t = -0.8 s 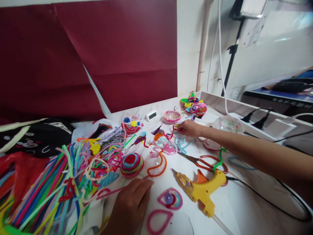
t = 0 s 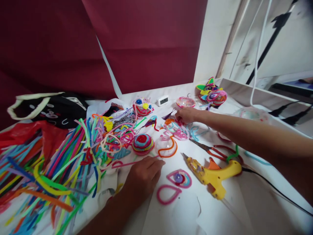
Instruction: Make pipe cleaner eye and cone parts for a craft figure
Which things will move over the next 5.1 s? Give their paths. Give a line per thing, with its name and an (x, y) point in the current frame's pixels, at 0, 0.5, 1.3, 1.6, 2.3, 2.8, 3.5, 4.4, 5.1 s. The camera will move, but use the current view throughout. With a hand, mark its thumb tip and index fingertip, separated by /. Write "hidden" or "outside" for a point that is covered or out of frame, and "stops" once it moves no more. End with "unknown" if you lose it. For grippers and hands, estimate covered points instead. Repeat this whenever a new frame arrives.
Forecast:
small blue and pink eye piece: hidden hidden (192, 173) (192, 179) (194, 180) (195, 181) (197, 180) (218, 161) (215, 149)
left hand: (160, 168)/(166, 165) (162, 170)/(167, 166) (166, 175)/(171, 172) (167, 177)/(171, 174) (166, 176)/(171, 174) (165, 175)/(169, 173) (166, 176)/(171, 174) (166, 177)/(173, 178) (166, 179)/(174, 175)
right hand: (179, 122)/(179, 121) (181, 117)/(178, 116) (193, 175)/(190, 173) (193, 181)/(191, 179) (194, 181)/(202, 184) (195, 181)/(202, 184) (200, 180)/(205, 184) (218, 156)/(222, 166) (219, 146)/(220, 158)

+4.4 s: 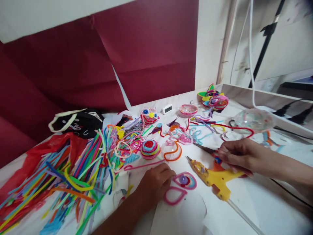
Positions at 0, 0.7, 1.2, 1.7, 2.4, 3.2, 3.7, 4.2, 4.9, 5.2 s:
light blue pipe cleaner cone: (132, 159) (132, 159) (132, 159) hidden hidden (134, 158) (129, 152) (126, 142) (162, 142) (160, 146)
small blue and pink eye piece: (218, 160) (216, 149) (215, 148) (215, 146) (215, 148) (213, 152) (213, 153) (214, 149) (215, 143) (215, 140)
left hand: (171, 177)/(178, 179) (171, 179)/(178, 175) (174, 180)/(178, 178) (137, 150)/(140, 150) (132, 163)/(137, 156) (130, 164)/(135, 159) (126, 156)/(128, 156) (122, 143)/(120, 143) (159, 143)/(157, 138) (157, 147)/(154, 141)
right hand: (216, 155)/(223, 165) (218, 147)/(222, 158) unknown

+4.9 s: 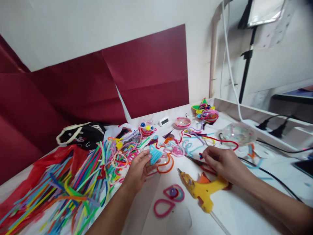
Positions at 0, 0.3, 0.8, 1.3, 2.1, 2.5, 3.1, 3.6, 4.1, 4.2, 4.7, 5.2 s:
light blue pipe cleaner cone: (155, 155) (153, 158) (158, 160) (160, 162) (166, 172) (169, 178) (127, 148) (128, 148) (126, 149) (127, 149) (129, 149) (137, 153)
left hand: (152, 155)/(151, 151) (151, 160)/(149, 153) (161, 166)/(155, 156) (162, 166)/(157, 159) (168, 177)/(167, 172) (171, 182)/(173, 177) (130, 152)/(126, 150) (131, 152)/(128, 150) (131, 152)/(127, 150) (131, 152)/(128, 151) (133, 153)/(128, 151) (139, 157)/(137, 155)
right hand: (204, 156)/(207, 162) (206, 153)/(206, 159) (206, 149)/(206, 155) (206, 150)/(206, 155) (205, 155)/(205, 154) (204, 159)/(204, 158) (203, 160)/(203, 160) (202, 160)/(202, 161) (202, 160)/(201, 161) (202, 160)/(200, 161) (193, 165)/(193, 171) (149, 128)/(149, 124)

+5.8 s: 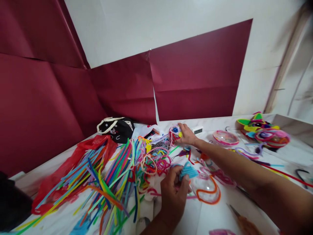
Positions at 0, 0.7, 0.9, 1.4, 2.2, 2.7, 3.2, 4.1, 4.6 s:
light blue pipe cleaner cone: (189, 172) (207, 195) (199, 188) (166, 156) (168, 154) (177, 164) (174, 172) (176, 172) (173, 173)
decorated clear ball head with blue eyes and yellow nose: (177, 134) (191, 136) (197, 148) (207, 171) (188, 204) (190, 208) (196, 215) stops
left hand: (186, 177)/(186, 173) (199, 198)/(206, 191) (195, 194)/(197, 185) (167, 162)/(162, 159) (169, 159)/(166, 156) (179, 171)/(173, 166) (174, 180)/(168, 175) (170, 184)/(172, 173) (177, 194)/(177, 176)
right hand: (175, 140)/(177, 123) (194, 150)/(196, 121) (200, 163)/(202, 130) (211, 189)/(210, 144) (199, 232)/(184, 170) outside/(187, 172) (208, 209)/(197, 168) (181, 174)/(182, 174) (179, 176)/(180, 173)

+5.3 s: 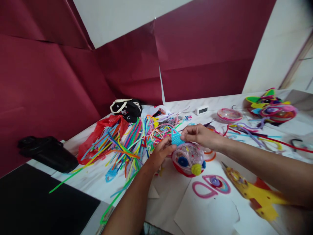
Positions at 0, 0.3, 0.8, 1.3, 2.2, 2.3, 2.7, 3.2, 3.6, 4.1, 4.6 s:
left hand: (177, 146)/(180, 139) (179, 148)/(181, 141) (183, 149)/(184, 142) (177, 146)/(179, 144) (176, 147)/(173, 146) (176, 147)/(172, 147) stops
right hand: (180, 140)/(183, 140) (183, 140)/(185, 140) (187, 139)/(188, 139) (187, 141)/(188, 142) (198, 161)/(188, 139) (198, 166)/(189, 140) (196, 170)/(188, 141) (206, 159)/(197, 138) (217, 160)/(206, 143) (206, 179)/(190, 143) (200, 178)/(187, 141)

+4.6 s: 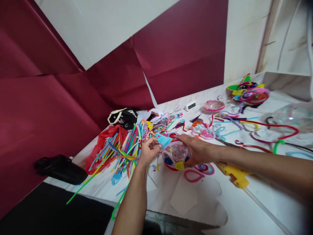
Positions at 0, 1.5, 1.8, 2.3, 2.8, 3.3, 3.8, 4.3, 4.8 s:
left hand: (163, 146)/(159, 145) (162, 144)/(158, 146) (163, 145)/(156, 149) (165, 146)/(162, 147) (166, 145)/(163, 147) (167, 145)/(160, 150) (168, 145)/(163, 150) (167, 145)/(162, 149) (167, 146)/(169, 144)
right hand: (185, 166)/(173, 137) (169, 140)/(171, 142) (168, 141)/(170, 144) (169, 141)/(171, 144) (175, 139)/(172, 141) (174, 140)/(174, 143) (181, 135)/(181, 137) (214, 138)/(214, 140) (199, 131)/(199, 132)

